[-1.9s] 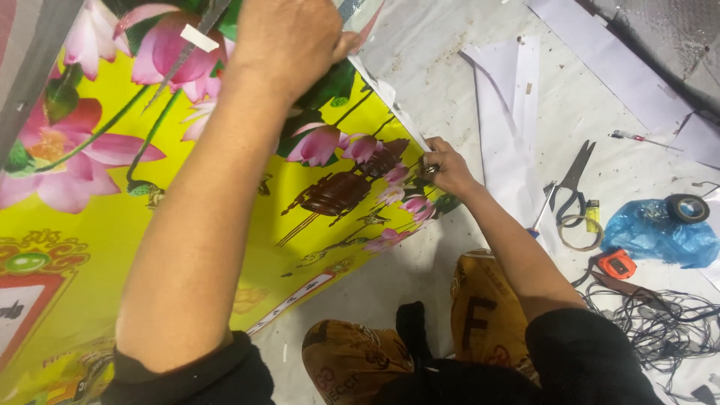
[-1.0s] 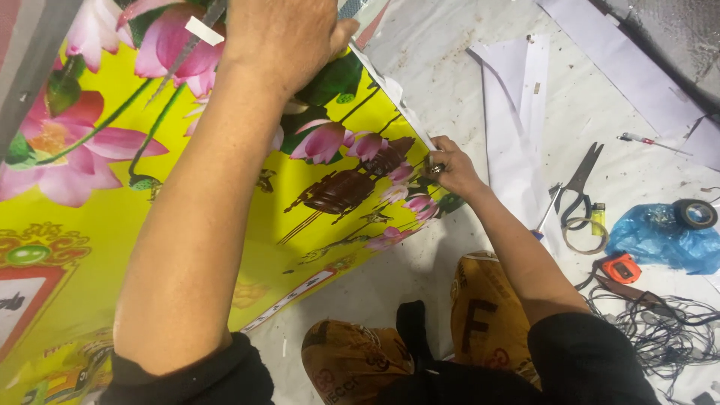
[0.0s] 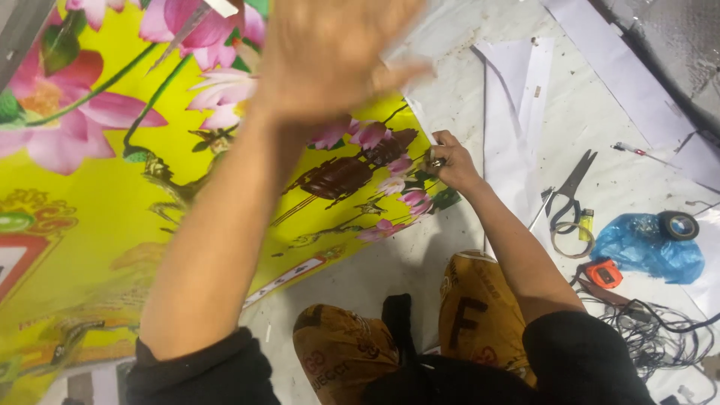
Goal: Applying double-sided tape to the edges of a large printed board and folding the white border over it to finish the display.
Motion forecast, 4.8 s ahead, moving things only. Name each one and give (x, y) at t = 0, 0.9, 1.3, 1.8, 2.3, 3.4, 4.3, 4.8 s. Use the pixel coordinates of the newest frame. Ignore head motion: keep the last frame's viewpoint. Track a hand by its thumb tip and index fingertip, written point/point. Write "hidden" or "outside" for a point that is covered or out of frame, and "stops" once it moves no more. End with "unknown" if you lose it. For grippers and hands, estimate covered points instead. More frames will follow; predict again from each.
purple lighter: (438, 163) (467, 161) (476, 175) hidden hidden (689, 337) (694, 326) (694, 326)
large yellow lotus-print board: (169, 202) (237, 224) (368, 153) stops
left hand: (432, 60)/outside (329, 314)/(344, 307) (342, 313)/(350, 318) (454, 272)/(458, 258) (462, 271)/(468, 250) (455, 282)/(473, 244) (462, 279)/(480, 246) (459, 277)/(477, 247)
right hand: (423, 170)/(426, 165) (438, 170)/(444, 166) (446, 185)/(452, 184) (618, 246)/(631, 239) (594, 301)/(605, 298) (680, 326)/(691, 335) (573, 334)/(599, 313) (571, 327)/(583, 311)

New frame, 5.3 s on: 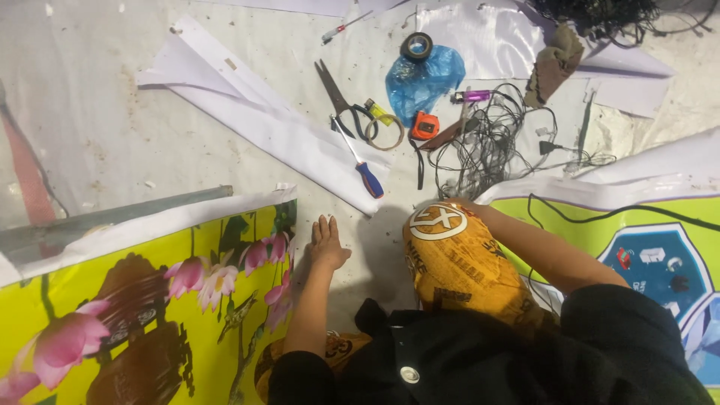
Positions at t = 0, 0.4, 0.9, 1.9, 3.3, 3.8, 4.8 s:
white double-sided tape roll: (384, 132) (384, 132) (384, 132) (384, 132) (291, 212) (289, 212) (344, 45)
green and blue printed banner: (624, 253) (632, 253) (634, 251) (571, 258) stops
left hand: (349, 251)/(331, 220) (351, 251)/(333, 219) (352, 251)/(334, 220) (351, 251)/(333, 223) (267, 235)/(266, 217) (262, 241)/(266, 227) (369, 296)/(360, 271)
right hand: (436, 204)/(436, 198) (457, 185)/(455, 176) (464, 186)/(461, 185) (420, 146)/(423, 139) (295, 217)/(285, 222) (298, 230)/(287, 219) (336, 57)/(330, 58)

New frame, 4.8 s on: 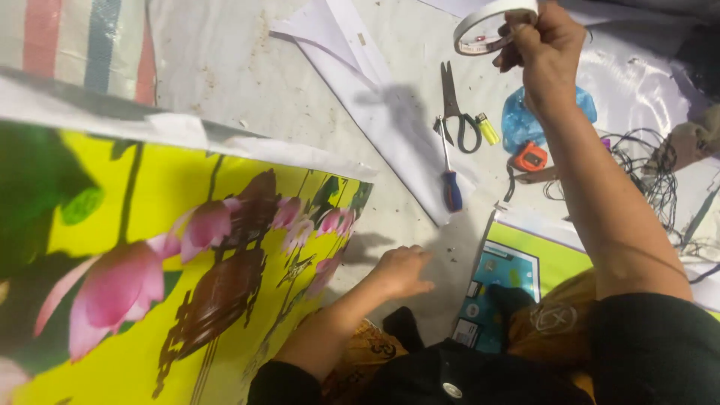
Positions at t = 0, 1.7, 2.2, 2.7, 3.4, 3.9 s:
white double-sided tape roll: (493, 27) (535, 194) (352, 249) (337, 361) (372, 346) (510, 333)
right hand: (510, 29)/(505, 27) (535, 197)/(551, 205) (348, 276)/(366, 259) (322, 387)/(324, 366) (355, 378)/(352, 362) outside/(496, 394)

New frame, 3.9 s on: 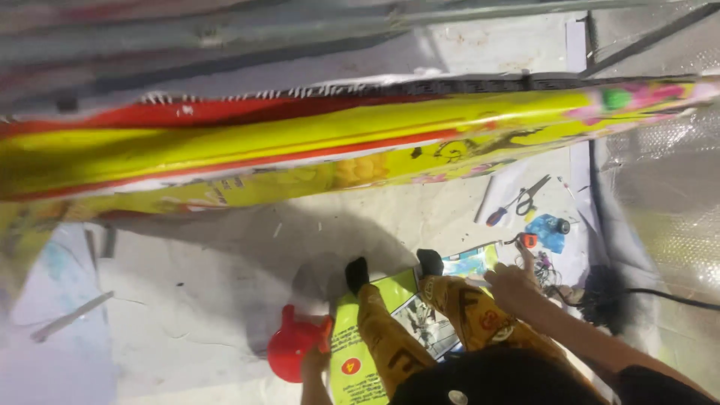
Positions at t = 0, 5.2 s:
small red plastic stool: (297, 347) (433, 219)
left hand: (332, 353)/(322, 346) (428, 137)/(428, 135)
right hand: (495, 286)/(492, 281) (595, 151)/(596, 147)

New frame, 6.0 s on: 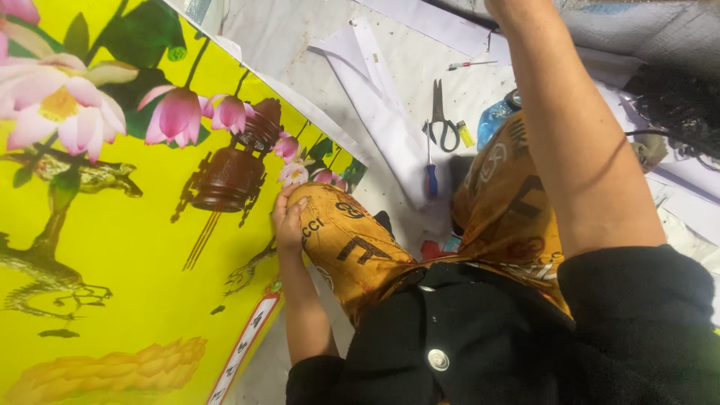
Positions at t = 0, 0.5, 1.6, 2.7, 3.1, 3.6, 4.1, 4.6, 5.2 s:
white double-sided tape roll: hidden hidden (358, 128) (344, 137) (360, 127) (369, 106) (360, 94) (380, 78) (382, 78)
large yellow lotus-print board: (141, 214) (141, 214) (186, 184) (121, 226) (130, 207) (154, 171) (156, 142) stops
left hand: (304, 200)/(299, 185) (283, 209)/(277, 193) (330, 107)/(325, 103) (313, 109)/(310, 106) (317, 111)/(315, 115) (379, 117)/(363, 106) (346, 110)/(343, 103) (362, 86)/(358, 70) (361, 87)/(362, 74)
right hand: (474, 59)/(463, 54) (391, 10)/(378, 11) (342, 112)/(337, 108) (320, 125)/(324, 120) (328, 109)/(327, 114) (354, 84)/(351, 87) (365, 95)/(355, 72) (406, 65)/(399, 66) (409, 60)/(394, 40)

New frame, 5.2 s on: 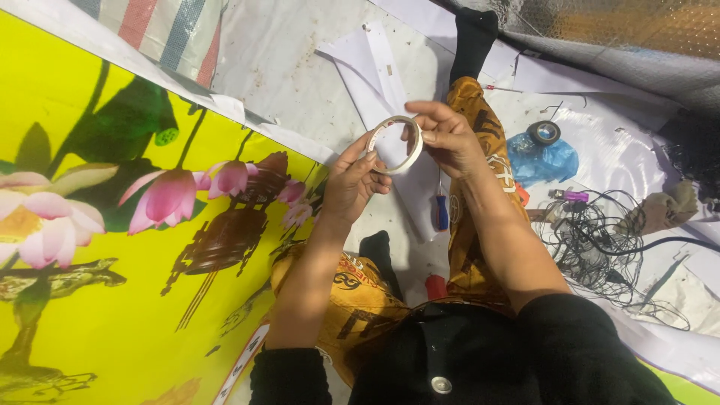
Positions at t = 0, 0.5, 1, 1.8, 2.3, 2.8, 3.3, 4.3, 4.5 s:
white double-sided tape roll: (394, 145) (396, 140) (399, 152) (373, 145) (369, 146) (373, 153) (368, 152) (355, 157) (356, 158)
left hand: (371, 153)/(373, 133) (360, 145)/(368, 127) (393, 171)/(365, 121) (387, 168)/(384, 148) (386, 173)/(387, 150) (385, 167)/(386, 161) (380, 163)/(378, 167) (380, 170)/(377, 171) (379, 172)/(377, 172)
right hand: (426, 135)/(412, 105) (431, 127)/(402, 112) (418, 144)/(405, 118) (390, 161)/(385, 127) (385, 158)/(388, 137) (390, 151)/(392, 153) (393, 148)/(395, 150) (381, 170)/(382, 154) (379, 167)/(383, 161)

